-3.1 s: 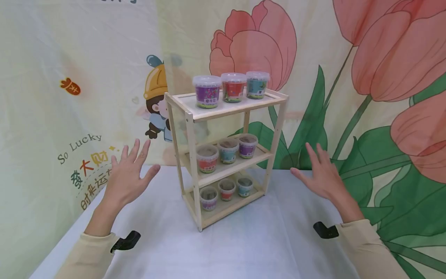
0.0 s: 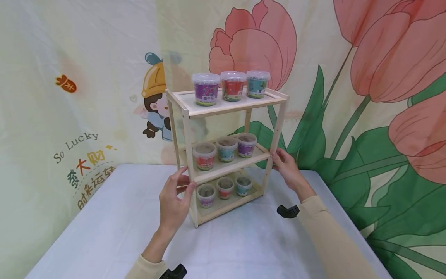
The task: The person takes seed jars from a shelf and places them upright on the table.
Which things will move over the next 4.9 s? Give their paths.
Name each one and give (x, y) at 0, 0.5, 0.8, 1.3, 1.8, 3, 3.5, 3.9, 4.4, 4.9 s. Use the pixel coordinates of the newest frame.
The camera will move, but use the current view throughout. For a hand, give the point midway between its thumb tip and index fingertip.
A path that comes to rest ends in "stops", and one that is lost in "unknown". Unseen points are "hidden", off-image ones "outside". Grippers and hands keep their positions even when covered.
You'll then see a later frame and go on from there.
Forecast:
purple-label seed jar: (206, 90) (202, 87) (200, 86) stops
left hand: (189, 176) (184, 170) (180, 166) (177, 160) (176, 155) (176, 150) stops
right hand: (270, 151) (269, 152) (268, 154) (267, 155) (266, 156) (265, 158) (265, 158) (272, 152) (265, 112) (220, 82)

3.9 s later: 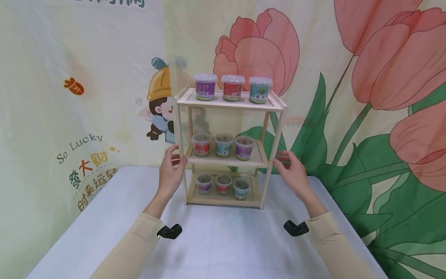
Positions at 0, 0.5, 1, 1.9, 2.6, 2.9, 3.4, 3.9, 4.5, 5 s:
purple-label seed jar: (205, 87) (205, 87) (205, 87) (205, 87) (203, 88) (202, 89) (201, 90) (200, 91) (207, 96) (215, 111)
right hand: (274, 156) (268, 116) (225, 87) (201, 80) (197, 84) (197, 84) (196, 85) (195, 89) (204, 96) (211, 110)

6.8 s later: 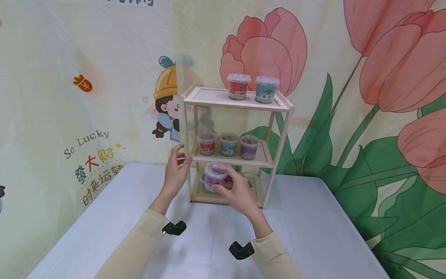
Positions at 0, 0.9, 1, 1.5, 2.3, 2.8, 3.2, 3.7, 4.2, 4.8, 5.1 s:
purple-label seed jar: (216, 177) (203, 196) (201, 198) (197, 204) (195, 207) stops
right hand: (211, 179) (199, 200) (197, 202) (192, 207) (189, 210) (192, 212) (201, 201) (217, 164) (231, 124) (241, 88) (239, 85)

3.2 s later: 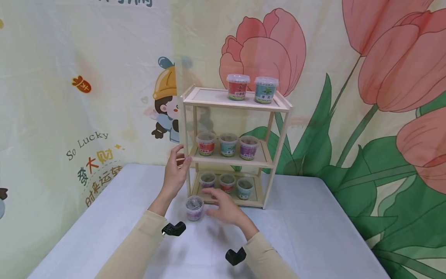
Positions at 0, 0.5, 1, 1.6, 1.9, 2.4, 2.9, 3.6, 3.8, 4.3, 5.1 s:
right hand: (201, 201) (217, 164) (231, 125) (240, 89) (238, 86) (235, 83) (231, 86) (231, 86) (230, 86) (229, 87) (228, 90)

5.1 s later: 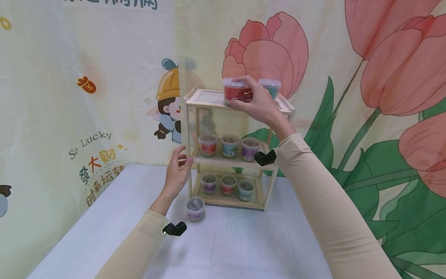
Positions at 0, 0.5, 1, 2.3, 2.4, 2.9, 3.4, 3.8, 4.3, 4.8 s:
red-label seed jar: (235, 92) (235, 93) (237, 93) (237, 126) (236, 132) (229, 158) (226, 178) (224, 188) (221, 198) (218, 205)
right hand: (231, 91) (231, 94) (232, 94) (234, 127) (233, 133) (225, 162) (221, 181) (219, 192) (216, 201) (214, 208)

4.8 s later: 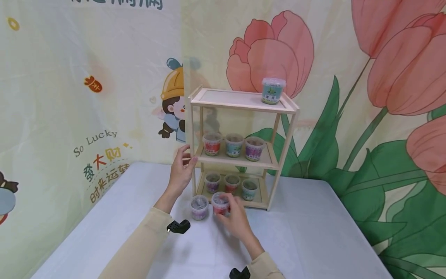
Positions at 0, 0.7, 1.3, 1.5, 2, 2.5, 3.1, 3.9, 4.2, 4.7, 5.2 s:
right hand: (217, 207) (215, 211) (219, 213) (225, 210) (239, 177) (269, 115) (280, 78) (268, 87) stops

